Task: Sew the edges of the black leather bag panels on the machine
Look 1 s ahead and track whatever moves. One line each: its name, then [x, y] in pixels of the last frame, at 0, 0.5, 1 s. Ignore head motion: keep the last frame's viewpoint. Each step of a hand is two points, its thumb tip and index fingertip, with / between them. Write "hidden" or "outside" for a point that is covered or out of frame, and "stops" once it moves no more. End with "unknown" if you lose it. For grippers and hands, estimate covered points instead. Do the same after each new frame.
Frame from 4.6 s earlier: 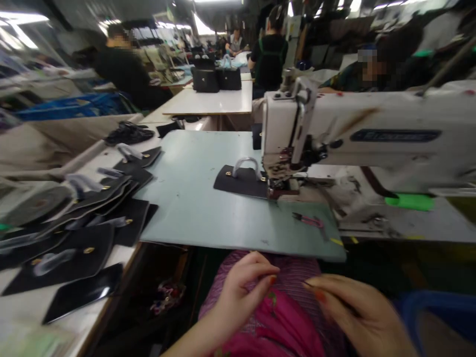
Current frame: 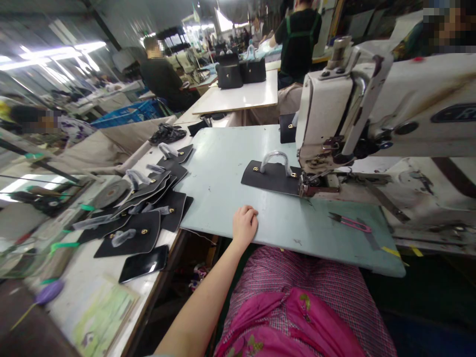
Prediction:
left hand: [253, 216]/[258, 215] [254, 216]/[259, 215] [284, 236]/[290, 234]

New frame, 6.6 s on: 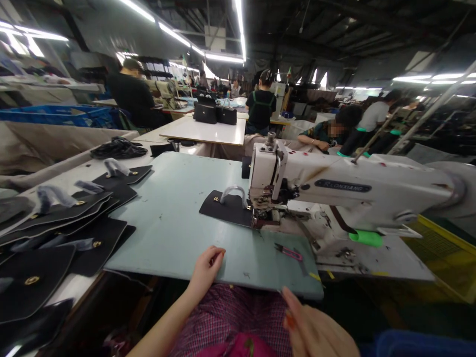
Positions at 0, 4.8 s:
left hand: [224, 254]/[227, 256] [209, 329]/[216, 328]

